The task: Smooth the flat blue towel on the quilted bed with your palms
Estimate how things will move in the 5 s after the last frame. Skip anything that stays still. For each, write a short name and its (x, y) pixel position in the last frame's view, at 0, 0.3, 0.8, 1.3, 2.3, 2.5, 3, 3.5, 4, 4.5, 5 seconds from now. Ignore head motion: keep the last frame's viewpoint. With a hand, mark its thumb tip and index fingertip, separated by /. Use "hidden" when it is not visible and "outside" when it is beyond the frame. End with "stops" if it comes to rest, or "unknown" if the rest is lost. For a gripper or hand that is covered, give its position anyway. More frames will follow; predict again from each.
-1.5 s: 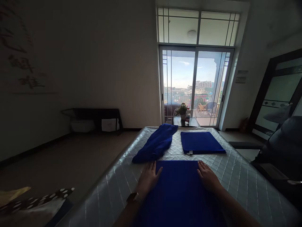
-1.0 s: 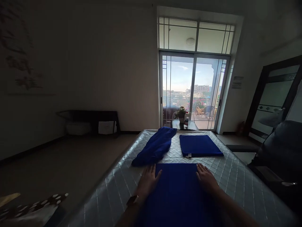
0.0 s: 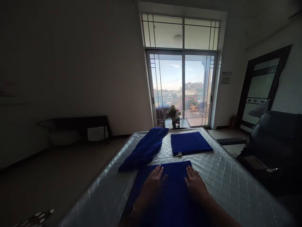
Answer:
left hand: (166, 176)/(163, 168) (189, 186)/(186, 174) (147, 185)/(145, 176) stops
right hand: (185, 178)/(186, 169) (185, 179)/(186, 169) (185, 178)/(187, 169) (185, 178)/(187, 169) (182, 186)/(187, 175) stops

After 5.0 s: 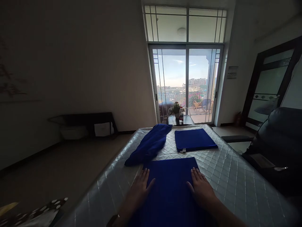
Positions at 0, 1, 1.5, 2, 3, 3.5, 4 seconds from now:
left hand: (154, 180)/(149, 170) (153, 180)/(149, 171) (153, 180)/(148, 171) (152, 180)/(147, 171) (166, 194)/(165, 179) unknown
right hand: (187, 182)/(192, 171) (187, 182)/(192, 171) (187, 182)/(192, 171) (187, 181)/(192, 170) (189, 181)/(192, 171) (188, 182)/(192, 170) (193, 209)/(193, 191)

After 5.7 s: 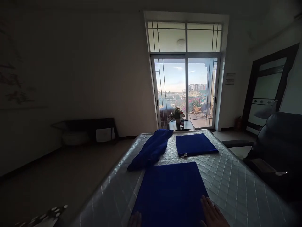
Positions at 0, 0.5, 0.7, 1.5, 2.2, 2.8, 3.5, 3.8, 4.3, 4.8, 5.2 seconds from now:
right hand: (200, 221)/(196, 202) (192, 191)/(192, 179) (193, 185)/(194, 175) (196, 186)/(196, 175) (195, 185)/(196, 175) (189, 171)/(191, 164) stops

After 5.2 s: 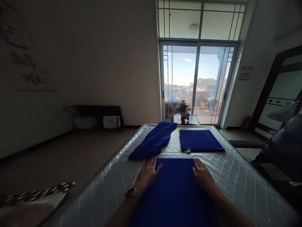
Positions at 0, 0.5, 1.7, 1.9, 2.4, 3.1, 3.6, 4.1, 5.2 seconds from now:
left hand: (161, 165)/(157, 158) (155, 163)/(150, 158) (156, 165)/(156, 160) (174, 171)/(174, 164) (187, 169)/(183, 160) (162, 166)/(155, 158) (161, 165)/(155, 158) (161, 166)/(156, 158) (169, 178)/(166, 167)
right hand: (193, 168)/(195, 160) (193, 168)/(195, 160) (193, 168)/(195, 160) (193, 168)/(195, 160) (194, 168)/(195, 160) (193, 168)/(195, 160) (193, 168)/(195, 160) (192, 176)/(195, 166) (193, 176)/(195, 166)

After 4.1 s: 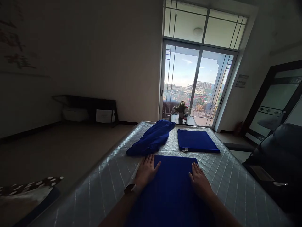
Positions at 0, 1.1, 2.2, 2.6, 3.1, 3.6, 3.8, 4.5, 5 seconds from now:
left hand: (161, 163)/(154, 155) (168, 174)/(165, 164) (160, 175)/(155, 164) (162, 174)/(158, 163) (195, 187)/(192, 172) unknown
right hand: (190, 173)/(192, 164) (191, 173)/(193, 164) (191, 180)/(194, 170) stops

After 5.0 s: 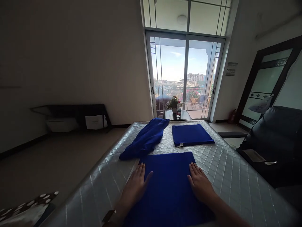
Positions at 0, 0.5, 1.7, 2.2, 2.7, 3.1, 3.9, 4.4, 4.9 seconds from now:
right hand: (189, 175)/(190, 165) (189, 178)/(191, 167) (190, 178)/(191, 167) (189, 178)/(190, 167) (191, 187)/(192, 173) (192, 188)/(193, 174) (193, 189)/(193, 174) (193, 189)/(192, 175) (188, 174)/(190, 164)

